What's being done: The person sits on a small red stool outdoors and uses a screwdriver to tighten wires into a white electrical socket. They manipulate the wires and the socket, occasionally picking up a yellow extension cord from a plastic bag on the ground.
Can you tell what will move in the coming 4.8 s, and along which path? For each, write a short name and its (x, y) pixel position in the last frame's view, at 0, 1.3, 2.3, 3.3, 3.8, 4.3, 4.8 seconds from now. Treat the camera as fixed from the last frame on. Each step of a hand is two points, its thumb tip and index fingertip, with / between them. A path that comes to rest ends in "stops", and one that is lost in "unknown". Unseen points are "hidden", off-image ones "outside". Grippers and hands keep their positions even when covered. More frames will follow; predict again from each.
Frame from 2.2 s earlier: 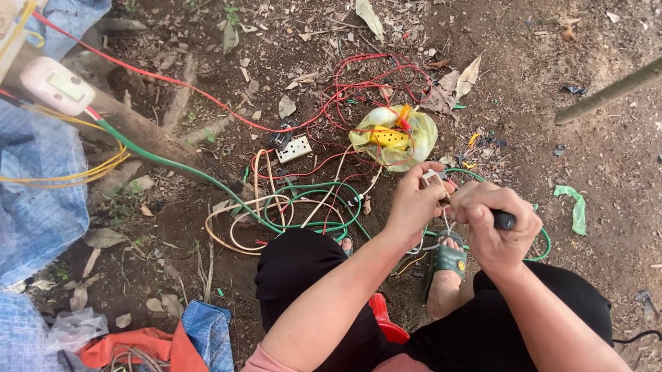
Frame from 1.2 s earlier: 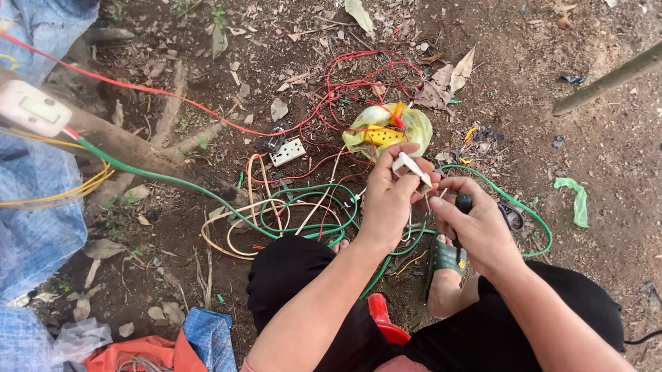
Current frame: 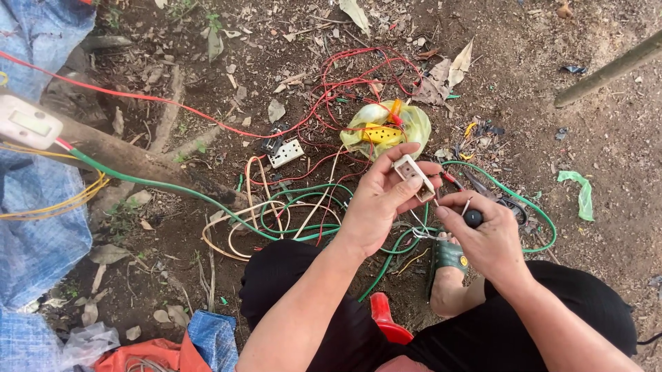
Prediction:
white electrical socket: (414, 178) (384, 173) (399, 168) (414, 176) (411, 169) (407, 178) (402, 177)
black-handled screwdriver: (473, 219) (480, 221) (466, 209) (473, 210) (472, 196) (466, 205) (461, 206)
left hand: (417, 181)/(416, 147) (376, 171)/(390, 148) (393, 185)/(393, 136) (406, 174)/(411, 157) (400, 164)/(407, 157) (399, 168)/(407, 157) (394, 168)/(404, 157)
right hand: (438, 211)/(437, 205) (436, 206)/(439, 201) (435, 198)/(433, 192) (436, 195)/(435, 187) (427, 184)/(428, 176) (421, 196)/(424, 187) (420, 199)/(420, 184)

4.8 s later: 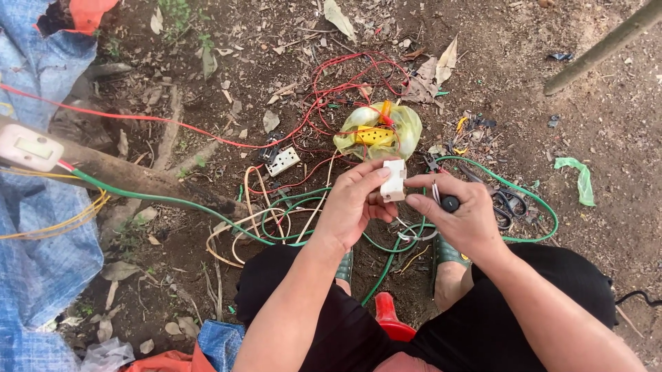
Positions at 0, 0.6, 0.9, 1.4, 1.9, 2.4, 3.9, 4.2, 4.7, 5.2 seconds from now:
white electrical socket: (393, 180) (397, 187) (398, 186) (401, 189) (392, 187) (395, 201) (386, 188) (387, 191) (384, 182) (397, 188)
black-handled screwdriver: (450, 204) (448, 209) (451, 208) (451, 199) (436, 211) (430, 225) (431, 212) (427, 213) (429, 209) (436, 205)
short white wire: (422, 237) (424, 230) (431, 241) (436, 247) (426, 238) hidden (424, 253) (423, 258) (418, 255) (425, 256)
left hand: (384, 172)/(394, 161) (391, 177)/(400, 165) (392, 177)/(402, 163) (398, 184)/(405, 160) (384, 176)/(395, 165) (391, 186)/(407, 182) (377, 179)/(391, 166) (378, 181)/(392, 169) (375, 173)/(390, 157) (392, 180)/(402, 161)
right hand: (410, 199)/(410, 185) (418, 204)/(411, 198) (418, 202)/(410, 195) (413, 204)/(412, 196) (413, 208)/(402, 197) (399, 215)/(394, 212) (399, 212)/(396, 193) (397, 217)/(392, 204) (394, 209)/(394, 205) (401, 205)/(402, 201)

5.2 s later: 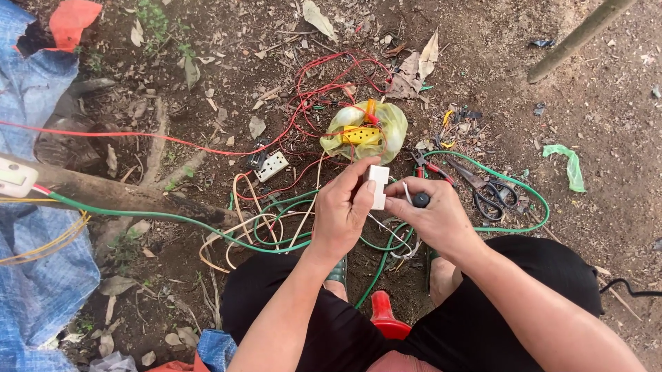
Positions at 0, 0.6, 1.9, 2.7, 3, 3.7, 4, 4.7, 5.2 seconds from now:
white electrical socket: (378, 187) (378, 189) (379, 203) (379, 197) (386, 206) (382, 197) (383, 203) (381, 201) (386, 211)
black-handled screwdriver: (420, 200) (425, 199) (437, 221) (436, 228) (417, 231) (442, 208) (439, 208) (444, 205) (437, 213)
short white wire: (412, 253) (417, 259) (422, 211) (419, 217) (405, 221) (420, 236) stops
left hand: (370, 181)/(380, 159) (370, 181)/(382, 161) (372, 190)/(391, 177) (387, 216)/(390, 182) (395, 217)/(395, 186) (387, 214)/(381, 178) (390, 224)/(384, 179) (388, 223)/(383, 184) (384, 224)/(387, 188)
right hand: (384, 203)/(385, 199) (390, 202)/(387, 206) (414, 195)/(405, 202) (412, 202)/(409, 206) (403, 213)/(409, 210) (409, 208)/(406, 184) (404, 216)/(395, 193) (405, 215)/(396, 198) (402, 221)/(396, 200)

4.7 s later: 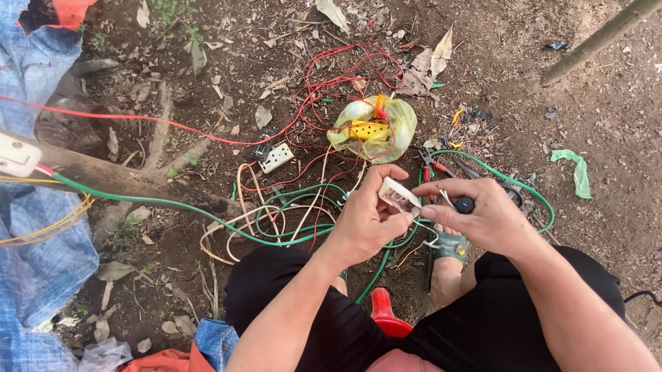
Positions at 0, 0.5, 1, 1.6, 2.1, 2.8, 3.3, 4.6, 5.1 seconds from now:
white electrical socket: (399, 196) (405, 207) (407, 206) (357, 198) (230, 268) (277, 196) (306, 174) stops
black-handled screwdriver: (464, 206) (457, 213) (457, 212) (487, 194) (408, 208) (403, 184) (381, 175) (337, 153) (342, 152)
short white wire: (432, 242) (432, 237) (430, 237) (452, 242) (399, 279) (402, 267) (382, 211) (293, 69) (293, 69)
left hand: (406, 219)/(403, 180) (403, 220)/(409, 183) (412, 213)/(414, 179) (345, 193)/(363, 195) (191, 247)/(231, 265) (278, 209)/(274, 192) (310, 183)/(307, 169) (315, 170)/(312, 160) (317, 173)/(312, 163)
right hand: (424, 213)/(415, 195) (420, 219)/(415, 197) (425, 213)/(415, 187) (442, 192)/(442, 186) (369, 215)/(365, 205) (390, 193)/(391, 189) (362, 182)/(373, 166) (337, 158)/(339, 149) (350, 148)/(352, 144)

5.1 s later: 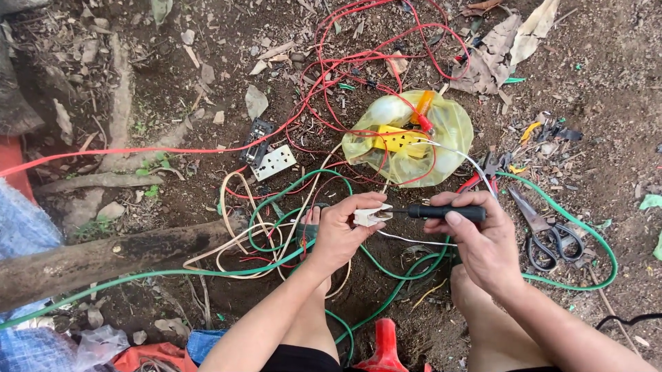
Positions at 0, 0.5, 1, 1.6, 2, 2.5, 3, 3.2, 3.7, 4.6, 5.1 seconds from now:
white electrical socket: (372, 216) (378, 221) (375, 218) (339, 197) (344, 198) (345, 199) (345, 200) (344, 198) (375, 211) (417, 231) (415, 233)
black-handled screwdriver: (437, 212) (465, 229) (426, 230) hidden hidden hidden hidden hidden (456, 184) (478, 246) (485, 254)
left hand: (387, 225)/(383, 205) (386, 227)/(390, 210) (372, 218)/(382, 208) (347, 211)/(346, 191) (355, 214)/(354, 193) (352, 215)/(351, 194) (351, 213)/(349, 192) (351, 214)/(349, 196) (374, 226)/(380, 190) (407, 242)/(418, 208) (404, 239)/(422, 209)
right hand: (453, 212)/(457, 205) (462, 201)/(454, 192) (411, 209)/(405, 207) (443, 192)/(444, 194) (430, 184)/(433, 177) (417, 163)/(410, 138) (415, 127)/(420, 130) (417, 130)/(418, 130) (432, 179)/(429, 172) (470, 228)/(464, 214) (445, 250)/(443, 239)

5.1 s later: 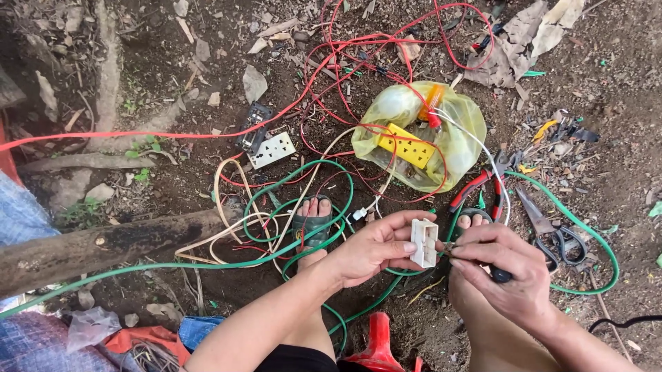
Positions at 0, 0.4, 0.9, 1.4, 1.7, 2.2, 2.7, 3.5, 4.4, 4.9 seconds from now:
white electrical socket: (424, 243) (418, 237) (419, 242) (415, 240) (413, 238) (414, 238) (419, 241) (430, 229) (418, 235) (414, 242)
black-handled screwdriver: (500, 274) (479, 284) (470, 282) (471, 282) (467, 281) (466, 278) (472, 268) (474, 243) (469, 255) (461, 266)
left hand: (412, 249)/(432, 217) (409, 245)/(424, 211) (410, 251)/(422, 220) (405, 246)/(416, 217) (403, 248)/(411, 216) (404, 248)/(410, 218) (409, 252)/(415, 223) (419, 245)/(422, 214) (403, 239)/(420, 218) (400, 240)/(420, 222)
right hand: (455, 264)/(454, 253) (438, 272)/(440, 263) (431, 267)/(435, 257) (438, 264)/(438, 257) (434, 262)/(436, 251) (430, 262)/(434, 248) (431, 261)/(435, 243) (452, 236)/(441, 219) (429, 257)/(430, 236) (426, 256)/(428, 242)

